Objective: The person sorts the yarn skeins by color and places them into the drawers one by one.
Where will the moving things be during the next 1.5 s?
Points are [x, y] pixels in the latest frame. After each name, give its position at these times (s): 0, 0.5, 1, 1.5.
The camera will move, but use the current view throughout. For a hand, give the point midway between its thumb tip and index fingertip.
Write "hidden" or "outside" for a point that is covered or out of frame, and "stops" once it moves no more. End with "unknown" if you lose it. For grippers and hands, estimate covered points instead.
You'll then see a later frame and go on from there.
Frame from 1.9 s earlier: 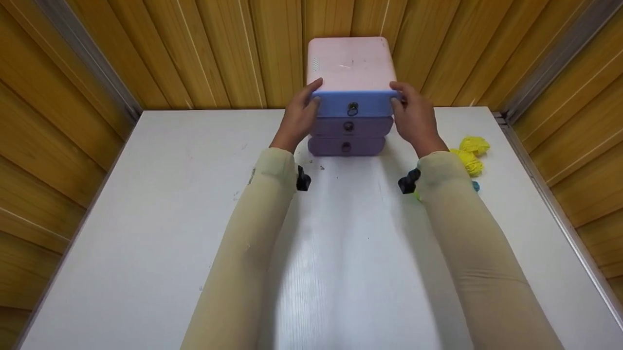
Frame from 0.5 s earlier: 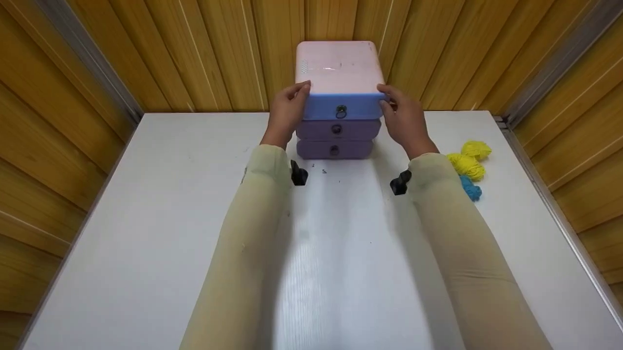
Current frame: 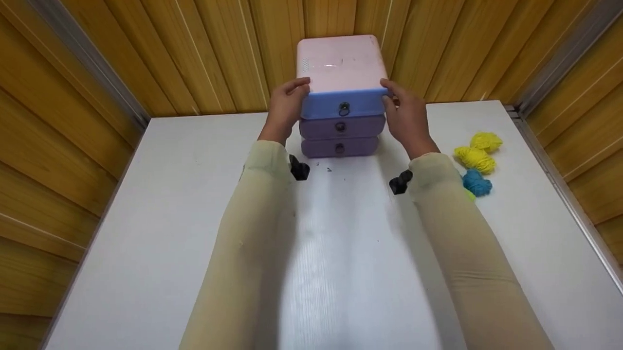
right hand: [387, 91] [395, 100] [363, 115] [351, 113]

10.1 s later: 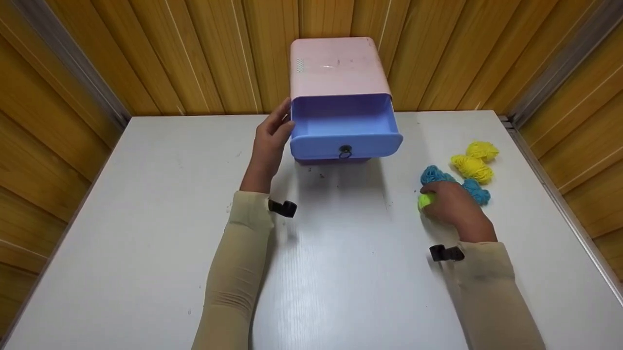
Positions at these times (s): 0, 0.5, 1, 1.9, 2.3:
round neon green yarn ball: [427, 201] [429, 193] [420, 178] [417, 136] [413, 123]
right hand: [428, 204] [428, 196] [420, 178] [418, 137] [413, 123]

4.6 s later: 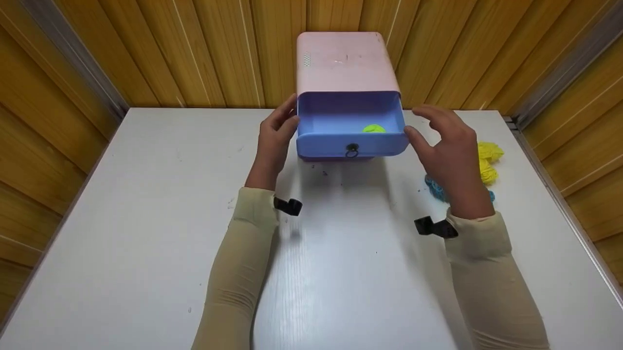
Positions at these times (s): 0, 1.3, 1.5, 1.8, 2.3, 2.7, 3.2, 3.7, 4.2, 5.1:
loose neon green yarn skein: hidden [461, 212] [461, 212] [461, 212] [461, 212] [462, 212] [458, 214] [454, 222] [451, 222] [449, 204]
right hand: [414, 121] [450, 167] [453, 171] [453, 177] [457, 189] [460, 201] [460, 214] [451, 219] [449, 222] [450, 204]

